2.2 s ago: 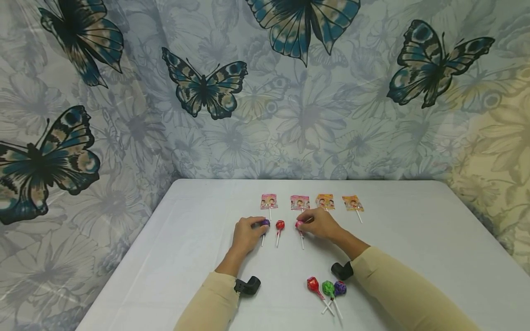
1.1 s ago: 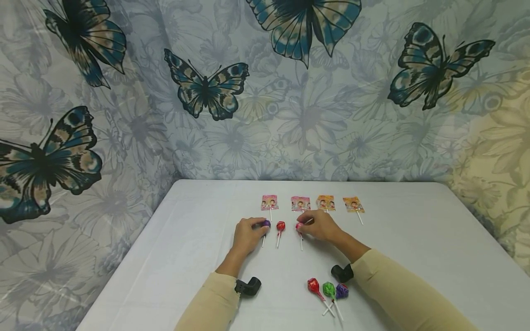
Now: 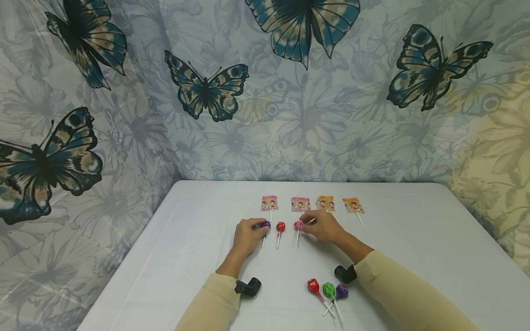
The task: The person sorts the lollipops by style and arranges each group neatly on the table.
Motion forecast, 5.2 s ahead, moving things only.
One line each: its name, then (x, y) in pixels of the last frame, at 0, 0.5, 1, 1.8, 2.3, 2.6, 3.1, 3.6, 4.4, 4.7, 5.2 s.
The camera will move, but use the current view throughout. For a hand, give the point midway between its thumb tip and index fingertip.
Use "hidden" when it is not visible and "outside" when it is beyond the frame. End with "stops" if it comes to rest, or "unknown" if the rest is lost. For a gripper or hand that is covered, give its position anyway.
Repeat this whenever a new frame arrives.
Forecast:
red round lollipop: (314, 288) (314, 288) (314, 288) (314, 288) (314, 288) (314, 288) (314, 288) (314, 289) (318, 271) (321, 262) (326, 243)
right hand: (308, 227) (311, 226) (315, 232) (325, 252) (326, 262) (320, 271) (317, 284) (316, 291) (321, 271) (325, 262) (330, 242)

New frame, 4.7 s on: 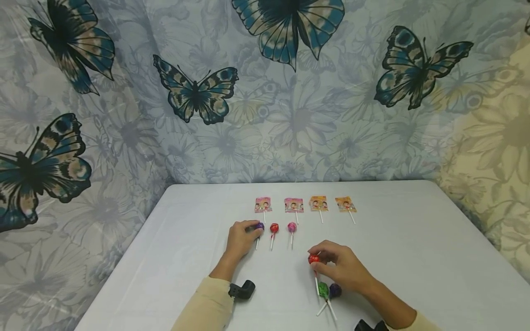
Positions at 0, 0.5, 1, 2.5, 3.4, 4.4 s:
red round lollipop: (314, 261) (319, 242) (313, 231) stops
right hand: (317, 261) (322, 241) (318, 230) (314, 229) (316, 228) (329, 231)

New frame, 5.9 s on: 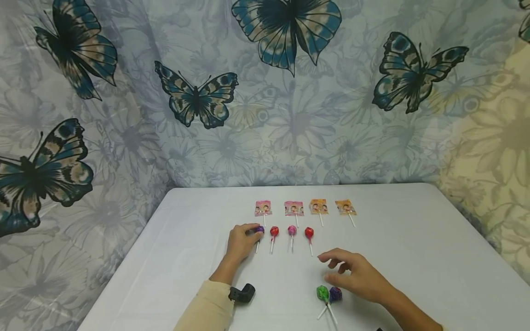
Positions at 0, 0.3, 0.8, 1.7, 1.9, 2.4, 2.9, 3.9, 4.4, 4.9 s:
green round lollipop: (323, 294) (323, 294) (322, 294) (324, 281) (326, 273) (332, 256) (334, 238) (327, 229) (327, 233) (326, 234)
right hand: (329, 269) (325, 278) (325, 292) (327, 281) (329, 274) (336, 255) (339, 237) (334, 228) (332, 231) (332, 232)

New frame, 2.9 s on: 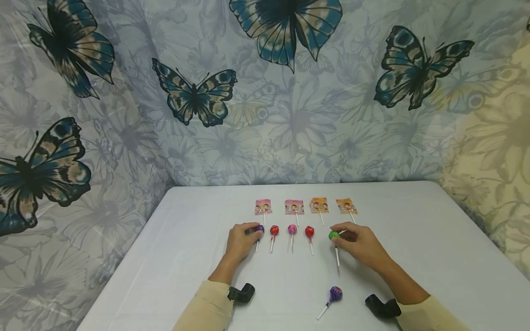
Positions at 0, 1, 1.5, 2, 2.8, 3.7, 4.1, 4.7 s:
green round lollipop: (335, 238) (328, 229) (327, 232) stops
right hand: (339, 237) (334, 227) (333, 230) (332, 231) (340, 231) (340, 261) (338, 277) (342, 296)

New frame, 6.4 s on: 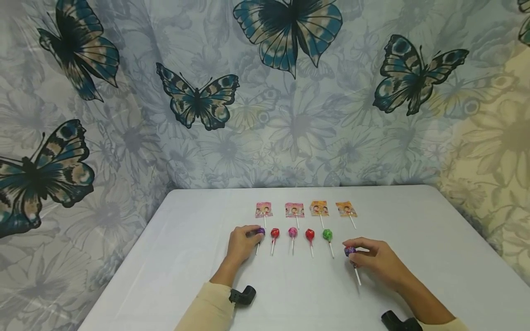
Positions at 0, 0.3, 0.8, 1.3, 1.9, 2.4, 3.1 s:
purple round lollipop: (350, 252) (355, 239) (351, 232) (345, 231) (341, 233) stops
right hand: (354, 250) (360, 238) (356, 231) (351, 229) (348, 233) stops

